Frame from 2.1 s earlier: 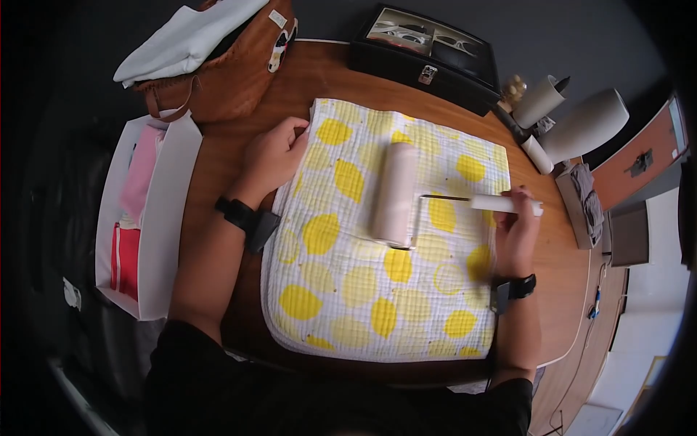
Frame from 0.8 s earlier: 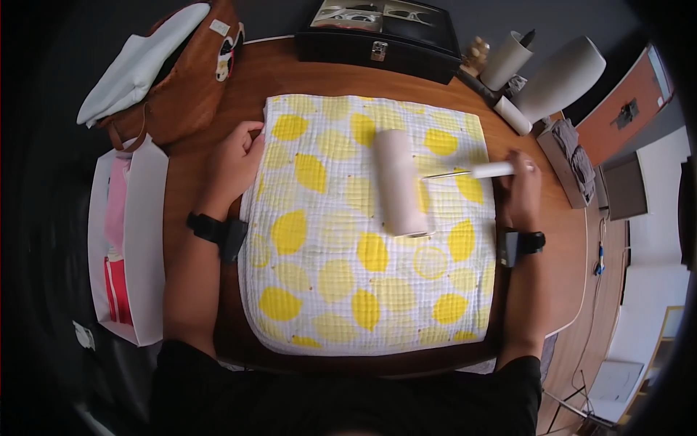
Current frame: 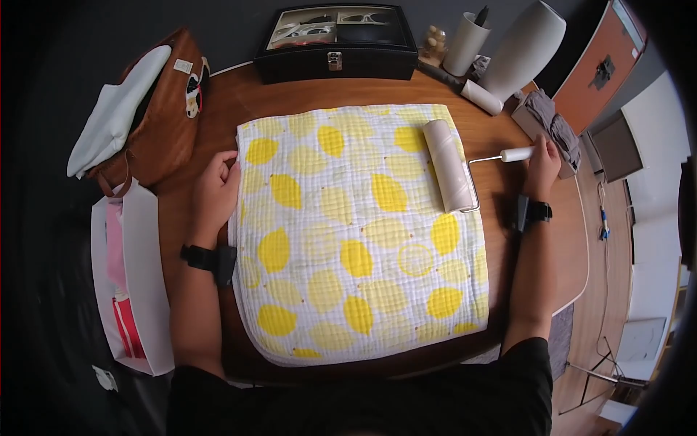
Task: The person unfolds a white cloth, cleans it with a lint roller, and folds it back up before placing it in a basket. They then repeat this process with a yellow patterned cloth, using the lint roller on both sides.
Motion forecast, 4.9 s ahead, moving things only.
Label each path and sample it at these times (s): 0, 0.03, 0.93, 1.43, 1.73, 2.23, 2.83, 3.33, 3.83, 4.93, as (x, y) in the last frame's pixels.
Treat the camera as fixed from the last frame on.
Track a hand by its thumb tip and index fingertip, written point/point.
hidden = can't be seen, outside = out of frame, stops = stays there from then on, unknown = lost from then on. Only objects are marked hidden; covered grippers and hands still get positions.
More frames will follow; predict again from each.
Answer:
large white lint roller: (449, 166) (449, 166) (398, 160) (289, 228) (370, 227) (406, 216) (446, 198) (468, 192) (463, 191) (441, 159)
right hand: (541, 133)/(532, 143) (543, 133)/(535, 142) (500, 133)/(496, 147) (406, 182)/(401, 194) (490, 147)/(488, 154) (519, 135)/(514, 136) (552, 124)/(554, 125) (563, 129)/(574, 105) (564, 130)/(555, 107) (508, 243)/(526, 238)

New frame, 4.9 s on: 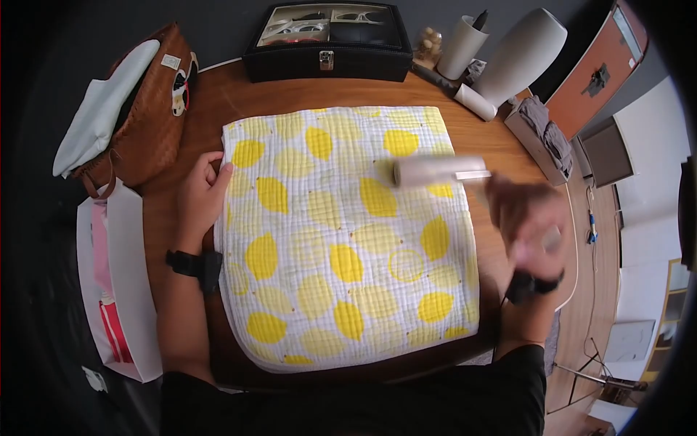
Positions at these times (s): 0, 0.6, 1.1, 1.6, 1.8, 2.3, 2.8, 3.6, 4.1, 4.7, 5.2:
large white lint roller: (438, 170) (450, 243) (425, 123) (477, 185) (418, 206) (430, 211) (371, 137) (333, 140) (342, 181) (344, 171) (342, 155)
right hand: (504, 259)/(521, 252) (544, 244)/(546, 250) (476, 177)/(484, 190) (631, 311)/(591, 297) (509, 242)/(505, 243) (552, 244)/(527, 256) (420, 220)/(433, 223) (366, 259)/(386, 249) (363, 328)/(389, 307) (354, 330)/(384, 306) (353, 314)/(381, 293)

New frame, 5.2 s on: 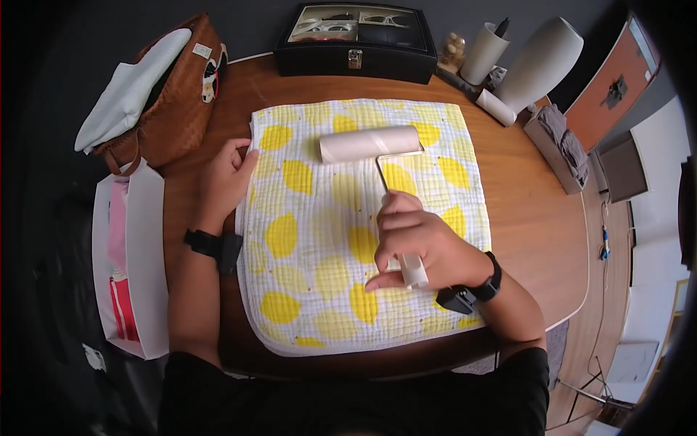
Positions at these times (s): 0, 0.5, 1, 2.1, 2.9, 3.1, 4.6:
large white lint roller: (369, 144) (370, 150) (368, 145) (368, 138) (367, 141) (367, 141) (361, 249)
right hand: (369, 298)/(398, 279) (384, 295)/(384, 295) (397, 269)/(376, 278) (398, 279)/(367, 237) (398, 280)/(372, 239) (399, 279)/(369, 236) (433, 361)/(456, 319)

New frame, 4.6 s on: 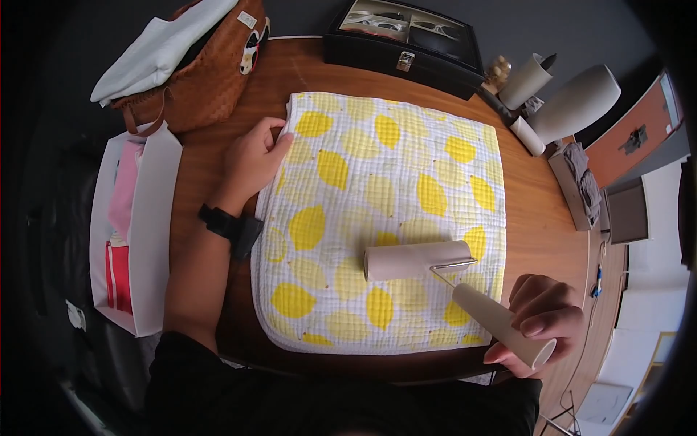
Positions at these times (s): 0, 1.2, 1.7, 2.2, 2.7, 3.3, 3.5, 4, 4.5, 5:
large white lint roller: (417, 261) (423, 169) (414, 162) (412, 163) (398, 145) (479, 173) (446, 164) (461, 167) (368, 214) (463, 213)
right hand: (467, 373)/(504, 336) (486, 260)/(497, 250) (476, 247)/(484, 226) (474, 252)/(478, 234) (511, 183)/(499, 175) (563, 177)/(553, 180) (549, 171)/(538, 177) (557, 174)/(546, 178) (518, 182)/(499, 187) (550, 174)/(544, 183)

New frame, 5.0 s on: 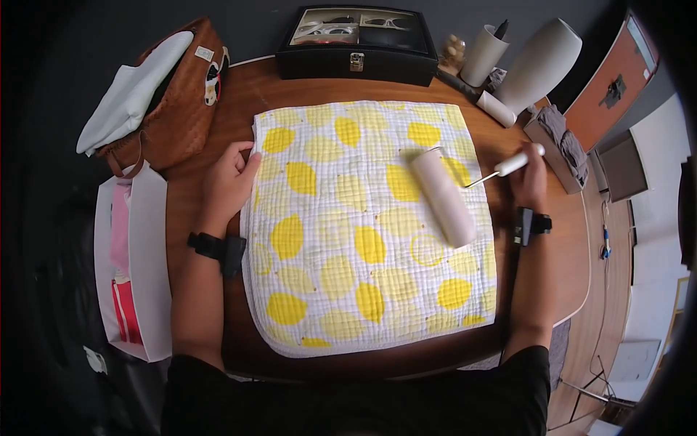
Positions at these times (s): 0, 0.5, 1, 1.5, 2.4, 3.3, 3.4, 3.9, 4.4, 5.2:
large white lint roller: (442, 197) (336, 246) (433, 197) (420, 201) (391, 213) (266, 256) (263, 257) (345, 298) (401, 195) (411, 247)
right hand: (524, 141)/(519, 151) (451, 167)/(441, 172) (520, 143)/(512, 148) (510, 141)/(503, 142) (498, 141)/(498, 157) (411, 262)/(404, 256) (409, 288)/(399, 273) (478, 390)/(493, 369) (470, 285)/(510, 275) (458, 364)/(490, 341)

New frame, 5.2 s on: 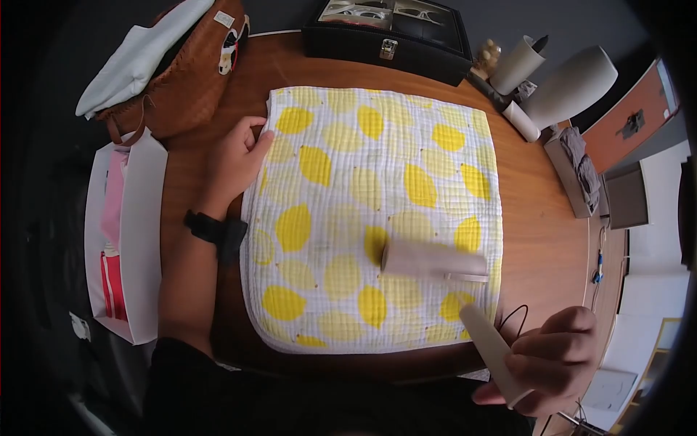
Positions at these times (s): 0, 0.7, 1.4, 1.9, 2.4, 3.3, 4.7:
large white lint roller: (435, 262) (441, 286) (524, 158) (443, 255) (451, 142) (456, 160) (460, 148)
right hand: (465, 385)/(504, 369) (552, 205)/(575, 209) (503, 205)/(529, 210) (478, 367)/(528, 356) (501, 238)/(530, 235) (498, 267)/(524, 267) (483, 310)/(492, 289)

